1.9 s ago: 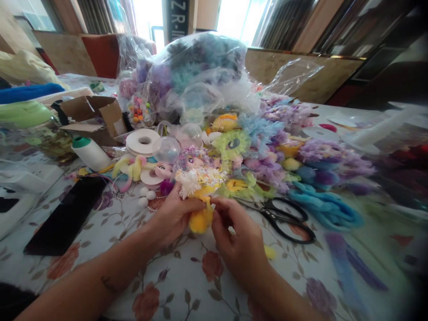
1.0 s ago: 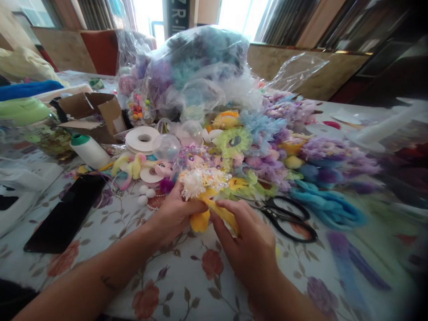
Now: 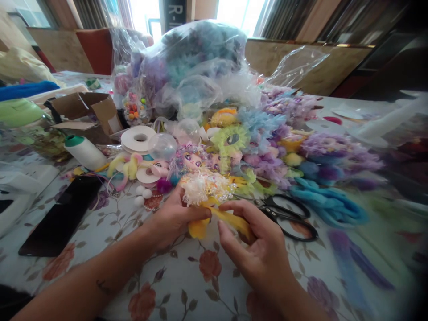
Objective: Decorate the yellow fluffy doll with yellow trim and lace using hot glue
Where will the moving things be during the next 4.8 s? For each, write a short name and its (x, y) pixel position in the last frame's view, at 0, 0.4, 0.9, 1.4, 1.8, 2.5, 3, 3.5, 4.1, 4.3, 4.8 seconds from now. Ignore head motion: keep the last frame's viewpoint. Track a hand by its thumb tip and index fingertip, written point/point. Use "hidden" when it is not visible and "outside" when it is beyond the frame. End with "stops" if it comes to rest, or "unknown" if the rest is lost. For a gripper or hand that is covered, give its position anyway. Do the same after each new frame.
left hand: (215, 210)/(207, 183) (216, 210)/(209, 183) (216, 212)/(207, 185) (219, 214)/(214, 190) (218, 212)/(212, 189) (219, 214)/(219, 188) (219, 215)/(220, 190) (217, 214)/(220, 199) (219, 216)/(222, 191) (218, 218)/(221, 196) (216, 217)/(222, 192)
right hand: (223, 219)/(221, 211) (220, 213)/(219, 214) (222, 212)/(224, 217) (221, 211)/(224, 217) (221, 210)/(224, 216) (221, 211)/(225, 218) (220, 213)/(223, 219) (222, 212)/(223, 216) (226, 212)/(227, 221) (226, 213)/(229, 221) (227, 208)/(228, 215)

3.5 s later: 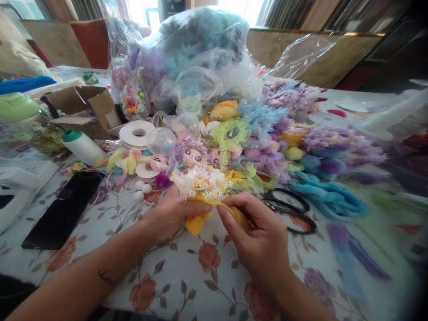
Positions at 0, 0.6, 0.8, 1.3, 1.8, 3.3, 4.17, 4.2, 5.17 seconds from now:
right hand: (221, 205)/(222, 210) (224, 205)/(225, 214) (225, 206)/(227, 214) (226, 201)/(227, 208) (221, 203)/(224, 210) (224, 201)/(231, 213) (230, 198)/(236, 207) stops

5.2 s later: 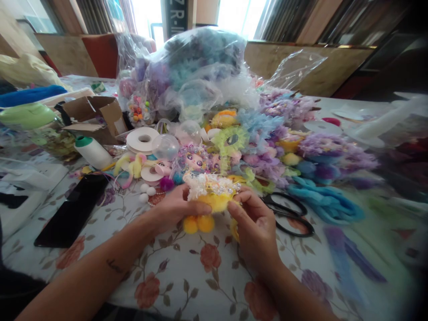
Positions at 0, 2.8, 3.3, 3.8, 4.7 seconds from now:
yellow fuzzy trim strip: (231, 216) (226, 216) (226, 215) (224, 199) (232, 217)
left hand: (213, 208)/(215, 196) (201, 199)/(212, 190) (203, 192)/(206, 189) (208, 199)/(210, 191) (213, 212)/(227, 199)

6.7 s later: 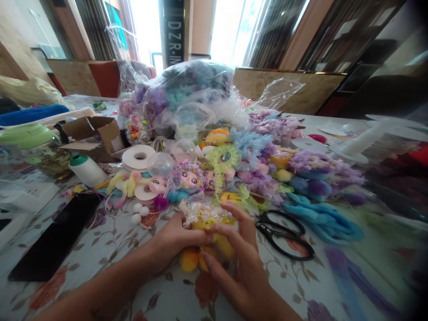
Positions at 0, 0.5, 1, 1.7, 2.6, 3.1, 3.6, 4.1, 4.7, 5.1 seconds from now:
yellow fuzzy trim strip: (223, 244) (224, 240) (222, 241) (222, 244) (228, 243) (225, 245) (230, 238) (228, 233) (224, 234) (223, 238)
left hand: (213, 234)/(214, 217) (213, 233)/(211, 218) (215, 234)/(216, 218) (212, 236)/(211, 224) (215, 238)/(223, 219) (217, 238)/(219, 227) (220, 252)/(223, 222) (205, 219)/(222, 227) (210, 224)/(220, 231) (211, 225)/(223, 230)
right hand: (213, 248)/(212, 232) (212, 244)/(212, 227) (216, 244)/(212, 228) (211, 251)/(206, 228) (225, 242)/(220, 228) (217, 244)/(211, 231) (223, 241)/(219, 229) (232, 239)/(228, 228) (227, 239)/(225, 225) (225, 242)/(225, 228)

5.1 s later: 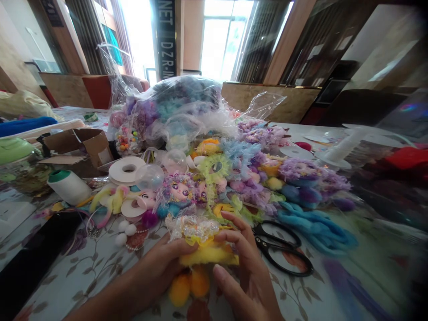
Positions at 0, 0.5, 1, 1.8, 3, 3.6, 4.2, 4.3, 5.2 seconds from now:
yellow fluffy doll with lace: (199, 248) (196, 246) (196, 245) (197, 238) (196, 247) (197, 240) (190, 234) (191, 234) (189, 221)
yellow fuzzy trim strip: (215, 257) (214, 254) (213, 251) (213, 241) (219, 236) (215, 246) (190, 267) (186, 273) (177, 296)
left hand: (201, 243)/(213, 247) (201, 242)/(207, 249) (199, 242)/(205, 244) (190, 236)/(204, 230) (194, 233)/(207, 234) (196, 237)/(208, 235) (193, 227)/(204, 230) (194, 228)/(206, 231) (189, 231)/(195, 223)
right hand: (216, 262)/(216, 244) (215, 256)/(215, 241) (218, 253)/(217, 242) (214, 241)/(218, 238) (226, 232)/(229, 229) (212, 247)/(219, 238) (210, 275)/(195, 271) (200, 288)/(186, 278) (210, 275)/(205, 280)

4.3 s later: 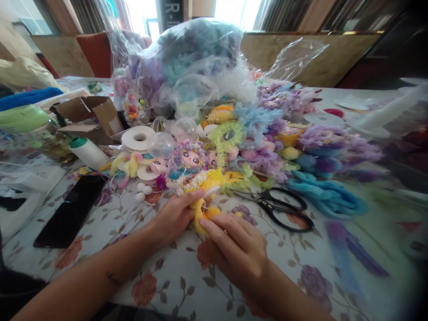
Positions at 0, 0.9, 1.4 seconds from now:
yellow fluffy doll with lace: (203, 194) (201, 183) (204, 188)
yellow fuzzy trim strip: (199, 221) (192, 237) (196, 237)
left hand: (206, 189)/(216, 193) (201, 191)/(207, 185) (209, 198)/(209, 188)
right hand: (211, 233)/(200, 224) (220, 223)/(216, 227) outside

